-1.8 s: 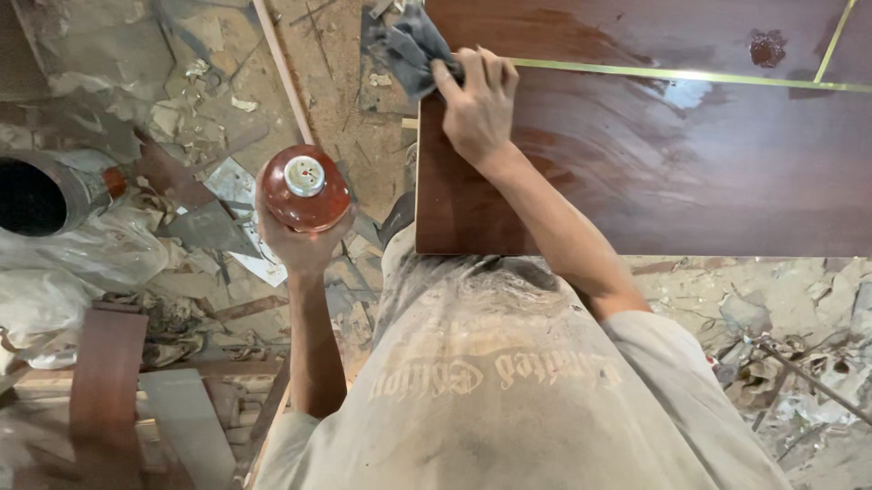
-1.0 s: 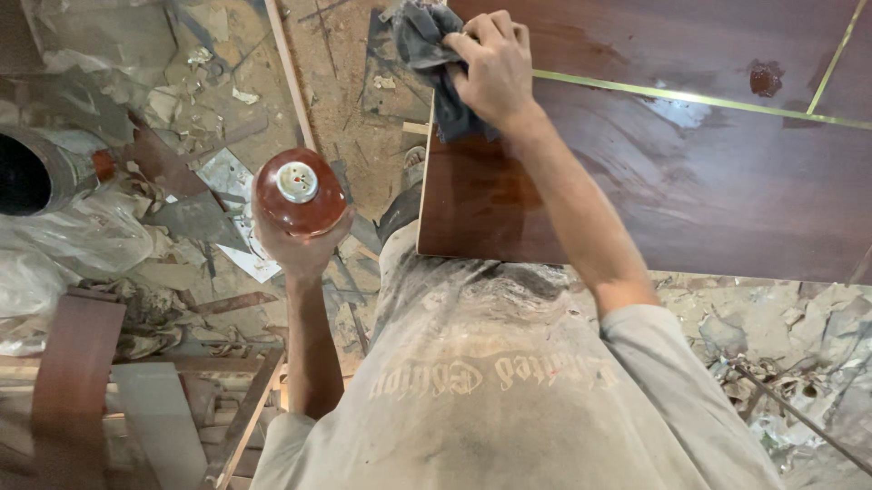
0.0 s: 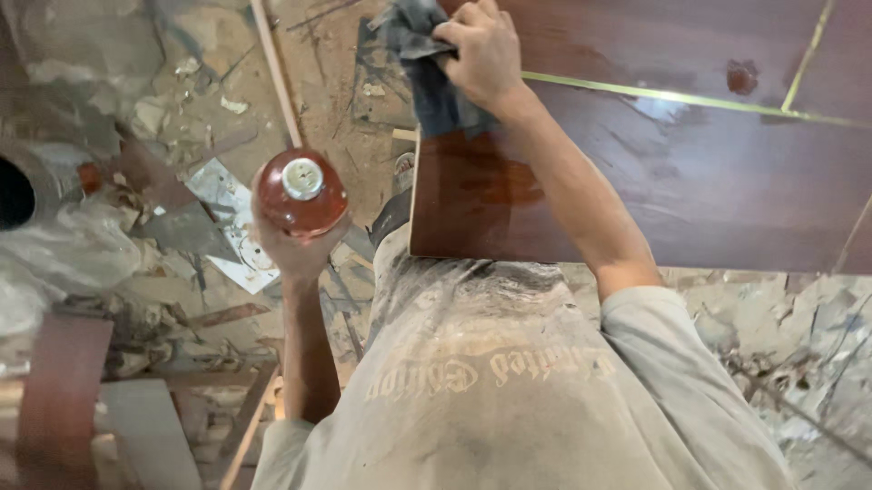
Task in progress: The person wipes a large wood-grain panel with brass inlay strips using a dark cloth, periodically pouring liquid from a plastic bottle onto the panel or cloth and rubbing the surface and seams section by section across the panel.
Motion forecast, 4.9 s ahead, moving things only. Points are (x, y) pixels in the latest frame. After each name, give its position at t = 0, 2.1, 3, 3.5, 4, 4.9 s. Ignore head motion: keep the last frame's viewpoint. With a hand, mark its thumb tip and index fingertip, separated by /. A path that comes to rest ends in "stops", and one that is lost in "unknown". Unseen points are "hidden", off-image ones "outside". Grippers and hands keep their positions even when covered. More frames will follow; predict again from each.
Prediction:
plastic bottle of amber liquid: (301, 193) (619, 165) (428, 139) (448, 161) (376, 189) (620, 154)
dark gray cloth: (429, 65) (755, 221) (687, 138) (784, 168) (775, 183) (786, 188)
left hand: (348, 213)/(267, 175) (607, 186)/(649, 127) (469, 162)/(399, 123) (474, 171)/(411, 158) (421, 177)/(324, 200) (632, 166)/(612, 125)
right hand: (447, 62)/(443, 46) (777, 204)/(790, 190) (646, 139)/(690, 109) (769, 117)/(759, 133) (775, 173)/(772, 178) (787, 179)/(796, 164)

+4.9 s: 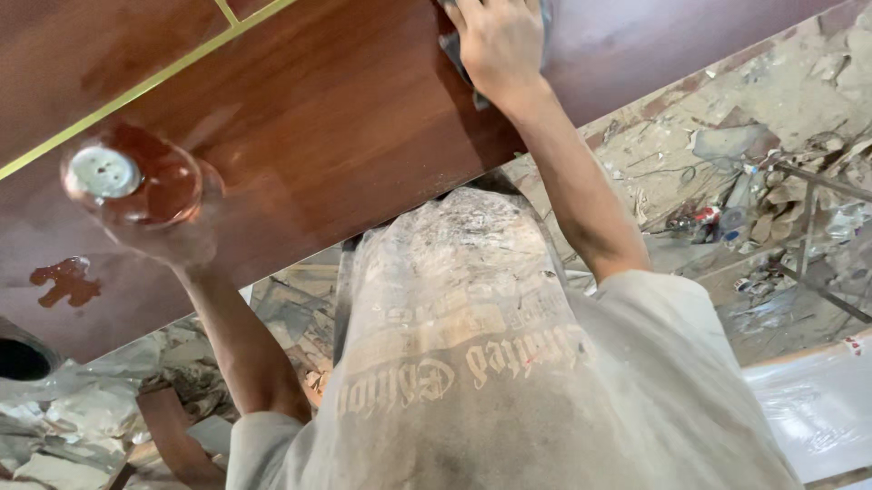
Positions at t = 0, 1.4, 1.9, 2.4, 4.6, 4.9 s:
plastic bottle of amber liquid: (147, 182) (301, 92) (314, 104) (313, 113) (429, 160) (482, 88)
dark gray cloth: (477, 48) (500, 66) (544, 25) (517, 12) outside outside
left hand: (191, 176)/(85, 172) (351, 103)/(262, 64) (355, 102)/(277, 85) (371, 112)/(262, 99) (468, 137)/(391, 164) (527, 78)/(440, 90)
right hand: (466, 37)/(466, 7) (498, 24)/(482, 1) (556, 12)/outside outside outside outside

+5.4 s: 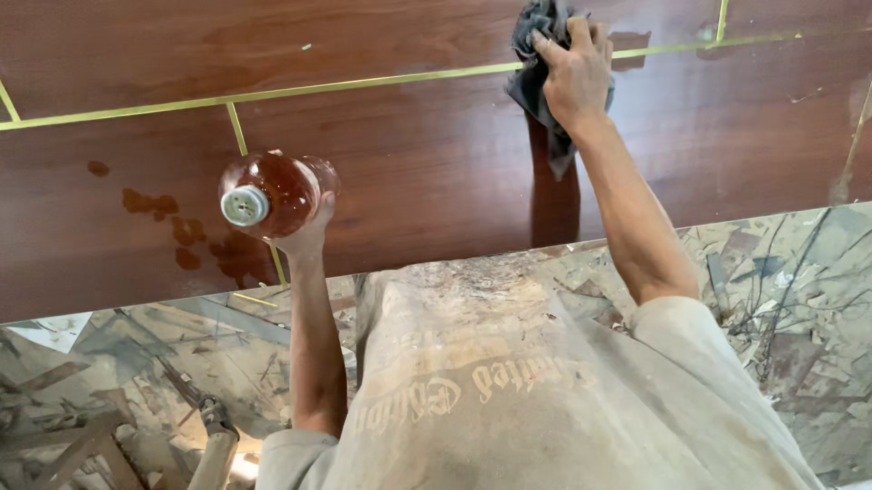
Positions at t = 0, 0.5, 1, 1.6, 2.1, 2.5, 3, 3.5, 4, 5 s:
plastic bottle of amber liquid: (277, 195) (290, 202) (295, 203) (280, 210) (298, 139) (248, 149) (45, 199) (88, 222) (118, 220) (128, 211)
dark gray cloth: (545, 79) (324, 57) (315, 47) (501, 42) (568, 113) (441, 98) (484, 97) (476, 94) (453, 95) (325, 103)
left hand: (330, 195)/(245, 183) (350, 191)/(264, 164) (360, 193)/(275, 170) (344, 223)/(229, 204) (307, 170)/(303, 84) (260, 183)/(211, 111) (123, 194)/outside (142, 204)/(56, 230) (176, 212)/(98, 213) (197, 195)/(191, 192)
right hand: (526, 61)/(511, 37) (317, 49)/(286, 34) (301, 28)/(271, 4) (486, 36)/outside (554, 108)/(573, 75) (403, 121)/(421, 70) (440, 111)/(448, 77) (444, 87)/(434, 67) (431, 83)/(421, 70) (301, 126)/(284, 99)

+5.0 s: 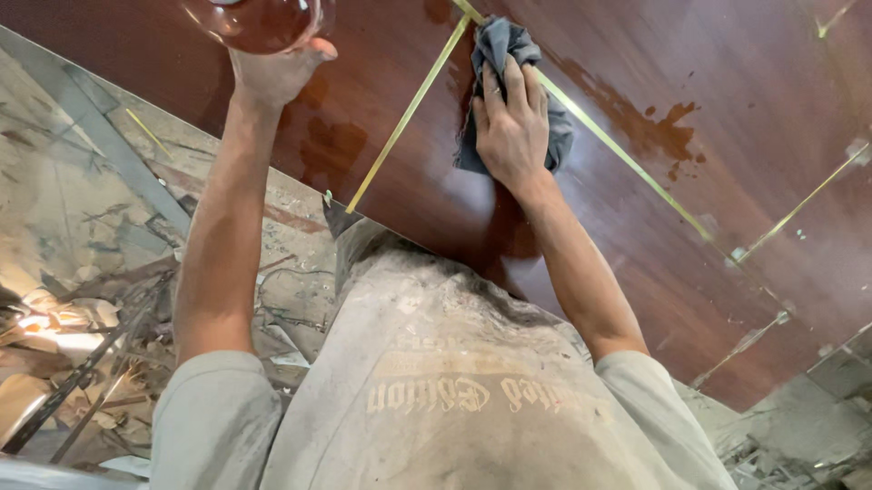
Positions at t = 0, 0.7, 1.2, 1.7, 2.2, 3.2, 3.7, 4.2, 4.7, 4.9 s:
plastic bottle of amber liquid: (259, 19) (296, 18) (296, 18) (296, 18) (296, 18) hidden hidden hidden hidden hidden
dark gray cloth: (511, 93) (466, 91) (465, 49) (625, 252) (643, 283) (649, 257) (665, 272) (644, 243) (628, 238) (694, 273)
left hand: (323, 58)/(301, 38) (449, 185)/(418, 137) (447, 183)/(422, 137) (531, 150)/(547, 105) (497, 113)/(514, 74) unknown
right hand: (470, 87)/(479, 54) (422, 94)/(425, 38) (415, 43)/outside (648, 212)/(675, 211) (657, 250)/(655, 243) (662, 230)/(666, 225) (685, 239)/(685, 233) (626, 229)/(652, 206) (609, 225)/(633, 196) (657, 245)/(694, 231)

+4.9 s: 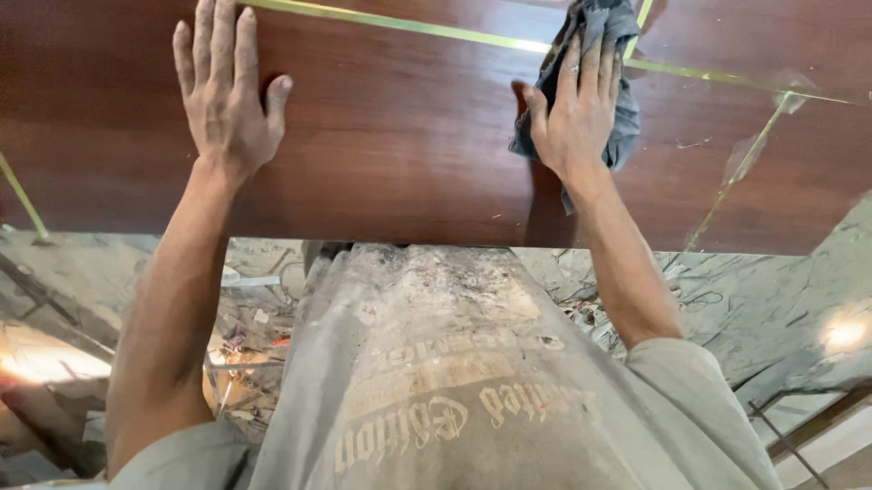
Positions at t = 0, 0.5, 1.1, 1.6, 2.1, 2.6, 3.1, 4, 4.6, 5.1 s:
dark gray cloth: (583, 93) (600, 85) (151, 63) (143, 174) (155, 88) outside outside hidden outside outside
left hand: (279, 80)/(240, 14) (319, 29)/outside (141, 206)/(123, 201) (142, 221)/(153, 201) outside (85, 45)/outside outside unknown
right hand: (506, 80)/(560, 28) (556, 39)/(601, 1) (114, 106)/(70, 88) (133, 196)/(106, 195) (141, 71)/(109, 57) outside outside outside outside outside

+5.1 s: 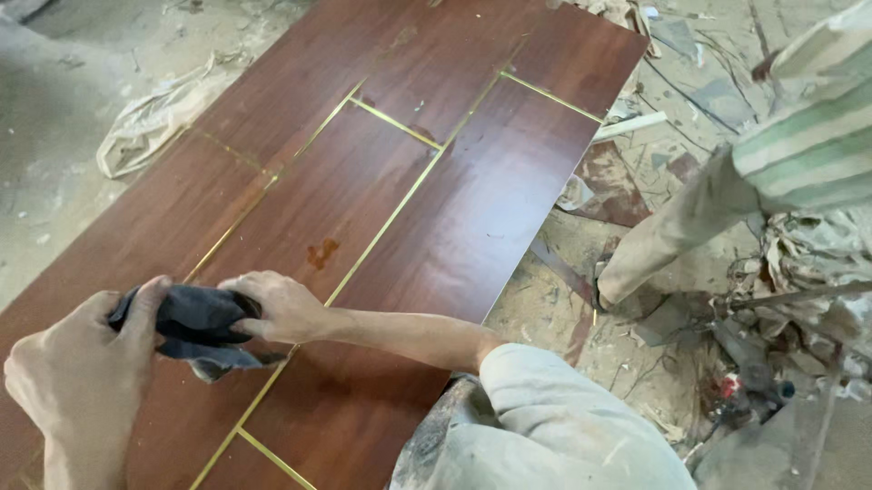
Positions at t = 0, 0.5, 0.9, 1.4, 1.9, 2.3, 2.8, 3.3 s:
dark gray cloth: (198, 327) (219, 250) (374, 348) (377, 382) (369, 361) (375, 352) (347, 354) (373, 367)
left hand: (165, 285)/(140, 316) (119, 285)/(102, 284) (365, 441)/(358, 424) (369, 424)/(326, 408) (325, 410)/(321, 399) (334, 375)/(344, 361) (325, 376)/(332, 341) (373, 376)/(354, 359)
right hand: (235, 327)/(221, 290) (285, 181)/(281, 175) (469, 323)/(452, 322) (390, 351)/(378, 311) (406, 401)/(394, 387) (364, 379)/(368, 358) (353, 353)/(321, 330) (400, 362)/(394, 348)

